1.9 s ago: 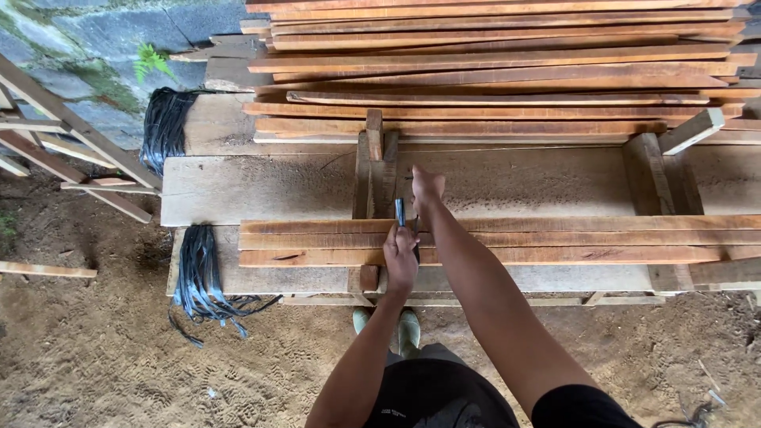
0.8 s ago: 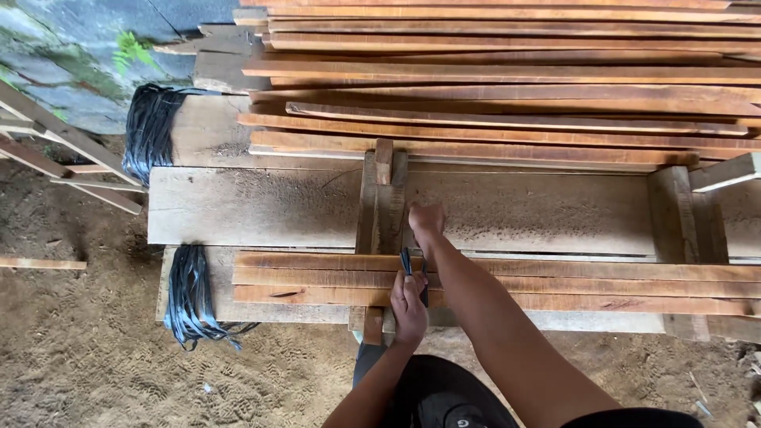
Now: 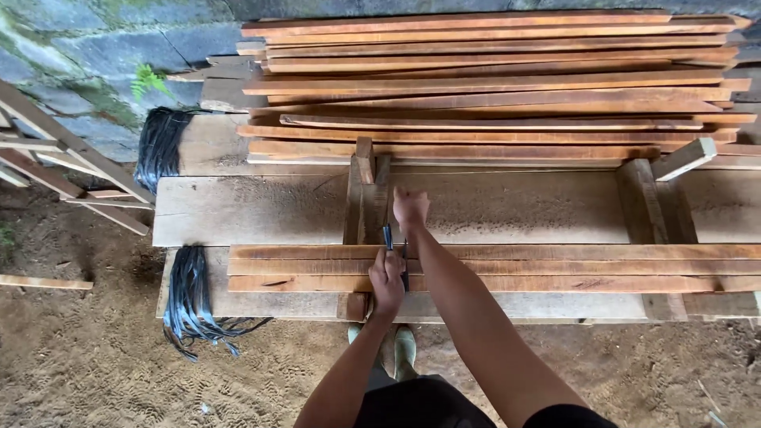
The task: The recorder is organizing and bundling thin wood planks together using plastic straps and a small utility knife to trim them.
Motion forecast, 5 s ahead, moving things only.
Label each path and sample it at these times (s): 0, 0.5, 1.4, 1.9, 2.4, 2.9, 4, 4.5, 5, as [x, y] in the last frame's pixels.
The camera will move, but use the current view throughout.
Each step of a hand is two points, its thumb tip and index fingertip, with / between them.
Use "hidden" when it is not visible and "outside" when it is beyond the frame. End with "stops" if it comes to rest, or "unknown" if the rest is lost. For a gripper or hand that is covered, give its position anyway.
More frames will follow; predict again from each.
black plastic strap: [401, 258] [406, 260] [410, 255] [413, 264] [415, 260] [407, 252] [413, 261] [415, 251] [416, 271]
left hand: [386, 250]/[401, 259] [390, 255]/[405, 268] [400, 250]/[405, 264] [397, 258]/[409, 270] [407, 257]/[420, 267] [398, 247]/[403, 256] [401, 255]/[414, 270] [410, 248]/[418, 258] [399, 256]/[413, 273]
right hand: [401, 191]/[397, 204] [407, 200]/[422, 207] [412, 199]/[412, 208] [408, 203]/[409, 215] [408, 210]/[410, 224] [410, 200]/[412, 211] [409, 208]/[417, 222] [417, 202]/[416, 214] [415, 202]/[411, 215]

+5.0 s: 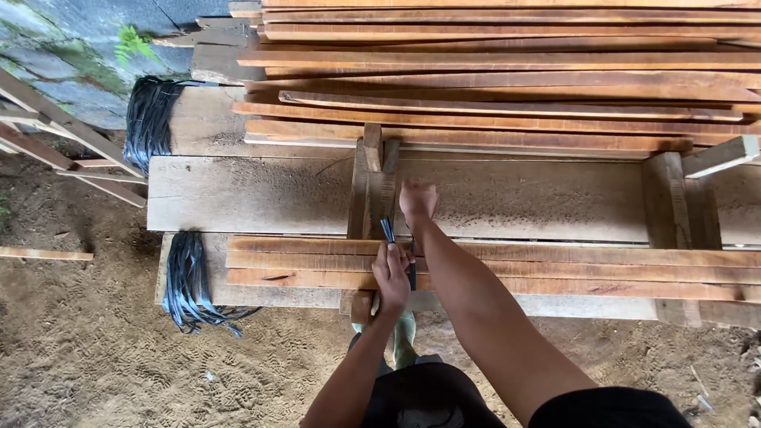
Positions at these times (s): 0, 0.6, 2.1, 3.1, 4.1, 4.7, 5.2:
left hand: [388, 241]/[403, 259] [390, 239]/[405, 253] [386, 202]/[394, 213] [404, 223]/[403, 229] [406, 234]/[401, 226] stops
right hand: [409, 183]/[405, 196] [406, 184]/[409, 202] [412, 267]/[402, 241] [417, 269]/[404, 241] [412, 221]/[400, 193] [410, 219]/[422, 198] [409, 241]/[404, 228]

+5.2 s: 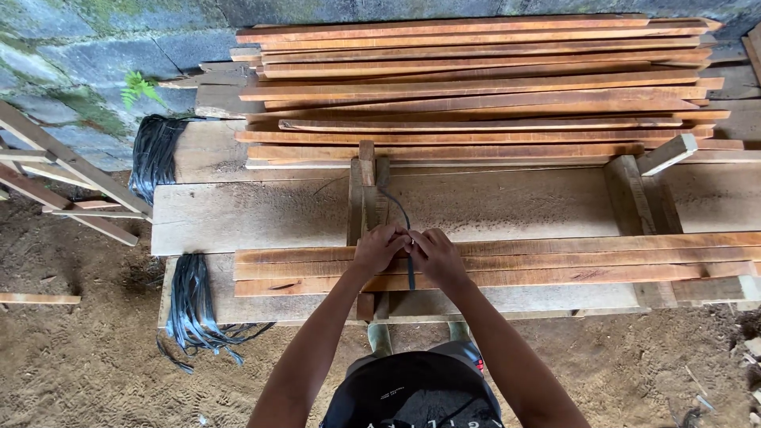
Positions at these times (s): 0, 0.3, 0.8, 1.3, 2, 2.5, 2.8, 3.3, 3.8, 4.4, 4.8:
left hand: [409, 237]/[406, 233] [405, 246]/[399, 232] [401, 246]/[388, 239] [403, 245]/[401, 239] [412, 251]/[402, 242] [404, 243]/[402, 239] [403, 241]/[401, 241] [404, 251]/[400, 253] [414, 242]/[410, 251] [413, 250]/[412, 259] [413, 250]/[413, 265]
right hand: [413, 243]/[408, 232] [413, 246]/[408, 238] [407, 245]/[408, 244] [413, 246]/[412, 248] [407, 241]/[405, 247] [408, 238]/[407, 245] [411, 240]/[407, 234] [410, 232]/[410, 229] [414, 224]/[412, 222] [397, 210]/[408, 214] [393, 213]/[401, 217]

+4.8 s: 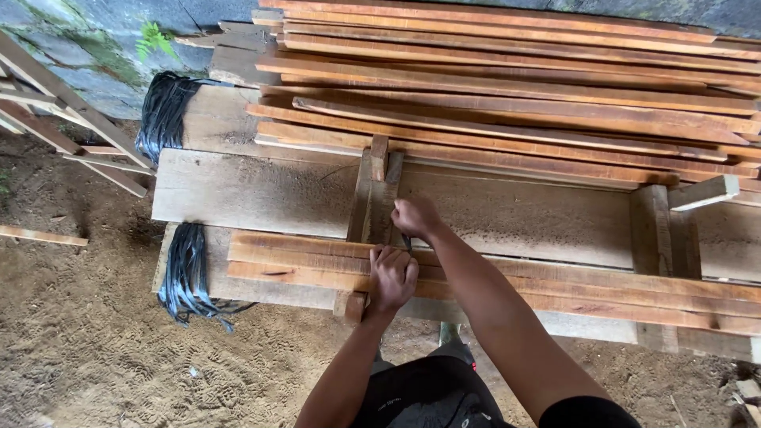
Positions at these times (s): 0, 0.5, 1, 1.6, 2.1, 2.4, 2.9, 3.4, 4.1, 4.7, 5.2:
bundle of thin wood planks: [528, 283] [528, 283] [531, 287] [524, 284] [509, 285] [507, 286] [501, 285] [499, 280] [503, 271] [522, 277] [522, 277]
black plastic strap: [408, 244] [409, 259] stops
black plastic strap: hidden hidden hidden hidden hidden hidden hidden [192, 279] [201, 285] [261, 319] [382, 355]
left hand: [412, 256]/[410, 271] [407, 261]/[406, 258] [357, 246]/[352, 246] [347, 277]/[339, 247] [326, 308]/[333, 269] [307, 315]/[320, 282] [204, 279]/[204, 276] [196, 271]/[201, 265] [185, 271]/[187, 257] [266, 325]/[264, 309] [378, 361]/[380, 339]
right hand: [398, 213]/[406, 217] [413, 214]/[421, 220] [416, 240]/[424, 248] [409, 270]/[421, 247] [353, 253]/[369, 257] [327, 269]/[354, 256] [328, 275]/[353, 264] [328, 274]/[351, 266] [332, 268]/[355, 260] [275, 320]/[294, 319] [381, 380]/[372, 396]

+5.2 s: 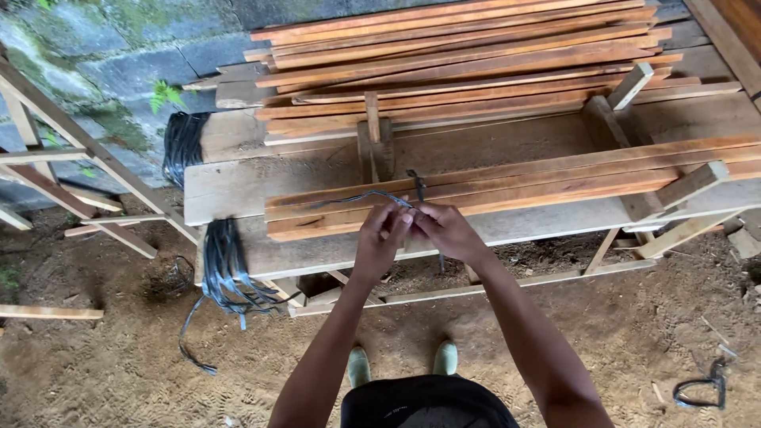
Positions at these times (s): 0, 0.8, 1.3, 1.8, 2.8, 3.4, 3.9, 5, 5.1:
black plastic strap: [407, 206] [466, 152] [487, 126] [529, 111] [603, 102] [619, 105] [592, 136] [651, 131] [650, 129]
left hand: [405, 216]/[402, 204] [399, 143]/[406, 143] [471, 124]/[474, 121] [520, 108]/[523, 108] [531, 104]/[533, 103] [551, 112]/[548, 113] [555, 156]/[545, 154] [576, 202]/[571, 200] [576, 204]/[574, 201]
right hand: [411, 219]/[408, 234] [568, 161]/[561, 169] [549, 125]/[550, 101] [561, 118]/[556, 113] [686, 100]/[672, 98] [641, 107]/[633, 103] [584, 143]/[579, 141] [595, 141]/[612, 144] [594, 137]/[614, 142]

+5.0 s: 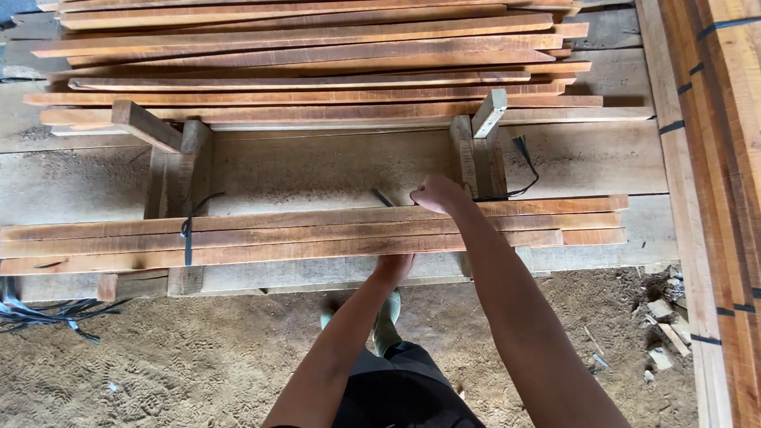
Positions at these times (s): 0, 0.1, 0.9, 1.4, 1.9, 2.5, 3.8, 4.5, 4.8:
black plastic strap: [478, 199] [476, 197] [446, 235] [418, 254] [445, 283] [430, 227] [441, 206] [445, 214] [451, 214]
left hand: [416, 254]/[414, 248] [413, 256]/[414, 251] [402, 288]/[408, 276] [397, 308]/[403, 299] [441, 319]/[450, 306] [435, 211]/[438, 203] [447, 187]/[445, 183] [454, 199]/[449, 192] [461, 192]/[446, 214]
right hand: [417, 199]/[430, 209] [415, 195]/[430, 208] [419, 228]/[428, 221] [416, 289]/[423, 265] [429, 239]/[426, 233] [453, 192]/[440, 175] [451, 179]/[450, 176] [456, 180]/[457, 193] [462, 183]/[464, 182]

